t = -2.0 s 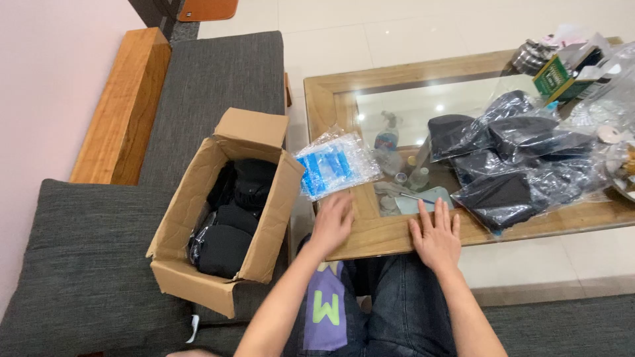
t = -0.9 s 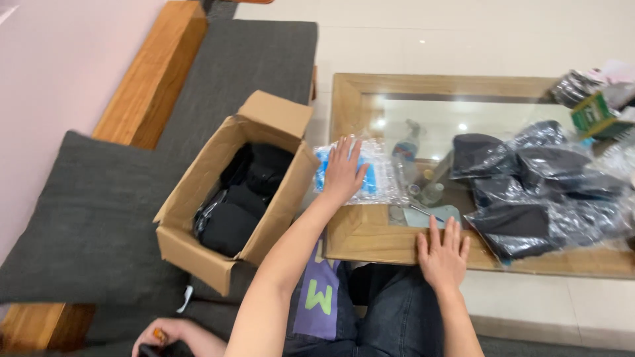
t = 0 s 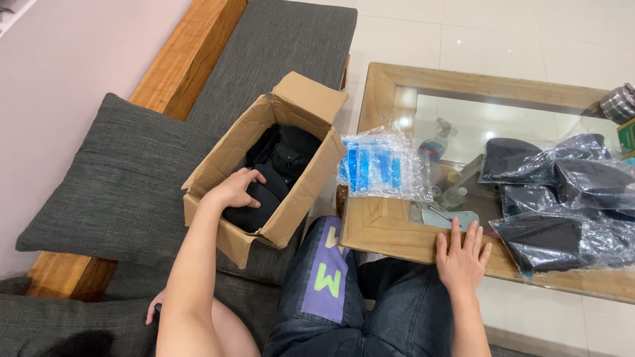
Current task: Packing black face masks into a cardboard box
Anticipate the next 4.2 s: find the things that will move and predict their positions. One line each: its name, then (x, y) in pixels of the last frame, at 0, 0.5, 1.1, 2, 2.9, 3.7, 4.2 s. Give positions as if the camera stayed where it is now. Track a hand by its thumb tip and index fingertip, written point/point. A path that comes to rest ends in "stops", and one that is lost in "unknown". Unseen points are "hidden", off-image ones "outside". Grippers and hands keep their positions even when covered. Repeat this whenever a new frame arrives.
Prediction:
stack of black face masks: (250, 206) (255, 204) (339, 188) (438, 235) (411, 237) (389, 229) (387, 225)
left hand: (257, 208)/(264, 184) (262, 208)/(252, 175) (329, 188)/(316, 159) (413, 244)/(428, 219) (405, 246)/(398, 232) (394, 240)/(381, 228) (394, 240)/(381, 230)
right hand: (441, 237)/(456, 219) (441, 235)/(454, 220) (426, 242)/(449, 220) (417, 245)/(432, 226) (411, 246)/(425, 230) (401, 246)/(419, 229) (397, 245)/(405, 241)

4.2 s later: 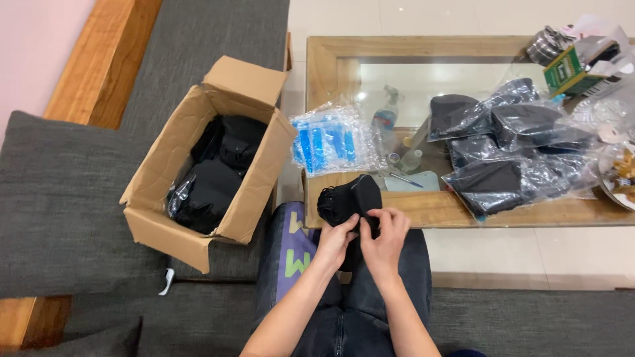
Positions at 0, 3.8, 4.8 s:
black face mask: (367, 198) (405, 189) (405, 189)
right hand: (362, 219)/(368, 214) outside (365, 206)/(369, 185)

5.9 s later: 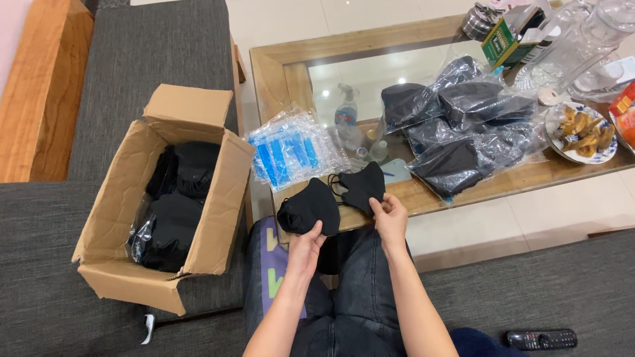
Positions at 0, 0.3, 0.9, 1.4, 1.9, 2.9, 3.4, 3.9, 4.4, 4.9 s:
right hand: (373, 200)/(375, 198) (373, 200)/(383, 192) (370, 201)/(384, 188) (370, 203)/(382, 187) (339, 209)/(342, 188) (363, 203)/(363, 201) (371, 201)/(381, 189) (369, 203)/(382, 185) (343, 208)/(342, 194) (334, 216)/(336, 193)

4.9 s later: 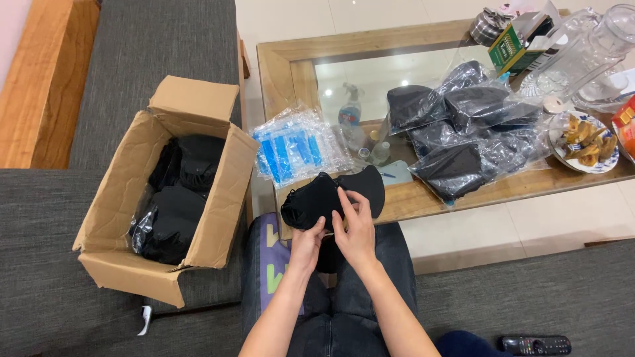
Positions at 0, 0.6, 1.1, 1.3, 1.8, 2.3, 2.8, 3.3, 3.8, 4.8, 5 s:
black face mask: hidden hidden hidden hidden hidden (327, 191) (353, 189) (361, 188) stops
right hand: (336, 211)/(339, 189) (332, 216)/(328, 211) (334, 210)/(335, 190) (335, 205)/(334, 184) (335, 205)/(332, 185) (333, 214)/(330, 210) (367, 200)/(367, 199) (373, 201)/(382, 191) (373, 201)/(377, 191) (337, 208)/(336, 196) (329, 214)/(330, 206)

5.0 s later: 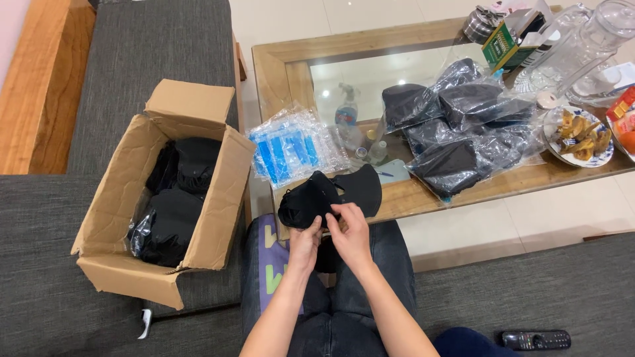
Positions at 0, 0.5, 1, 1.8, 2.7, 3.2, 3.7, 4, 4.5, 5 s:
stack of black face masks: (307, 204) (307, 205) (307, 201) (305, 204) (308, 203) (325, 196) (323, 197) (315, 209) (318, 212) (304, 210)
black face mask: (323, 190) (323, 189) (359, 187) (360, 185) (360, 185) (360, 185) (360, 185) (360, 185) (360, 185) hidden
black face mask: hidden hidden hidden hidden hidden hidden hidden (360, 194) (359, 197) (368, 182)
left hand: (322, 214)/(313, 204) (323, 214)/(314, 205) (318, 211)/(306, 204) (315, 217)/(304, 203) (314, 215)/(299, 200) unknown
right hand: (328, 214)/(328, 206) (338, 211)/(337, 206) (371, 199)/(374, 196) outside outside (339, 215)/(350, 187) (353, 206)/(361, 179) (353, 216)/(356, 203) (353, 216)/(353, 214) (370, 197)/(375, 204)

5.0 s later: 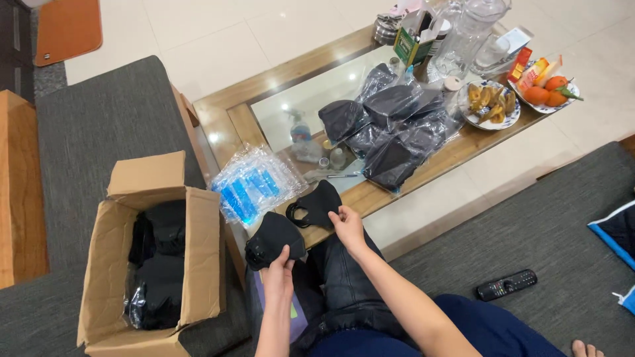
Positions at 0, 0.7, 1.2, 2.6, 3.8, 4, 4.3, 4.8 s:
stack of black face masks: (275, 242) (281, 242) (289, 232) (280, 236) (274, 240) (276, 239) (280, 239) (284, 236)
black face mask: hidden hidden hidden (295, 223) (317, 205) (317, 205) (322, 200) (322, 200)
left hand: (287, 248)/(271, 244) (290, 246)/(275, 236) (298, 241)/(285, 230) (296, 244)/(286, 235) (284, 246)/(270, 238) (285, 244)/(269, 237) (290, 244)/(276, 238) (293, 240)/(285, 236)
right hand: (330, 212)/(336, 217) (322, 208)/(334, 191) (306, 211)/(307, 195) (304, 229)/(304, 225) (328, 213)/(333, 199) (328, 213)/(332, 200) (313, 216)/(313, 205) (301, 229)/(300, 205)

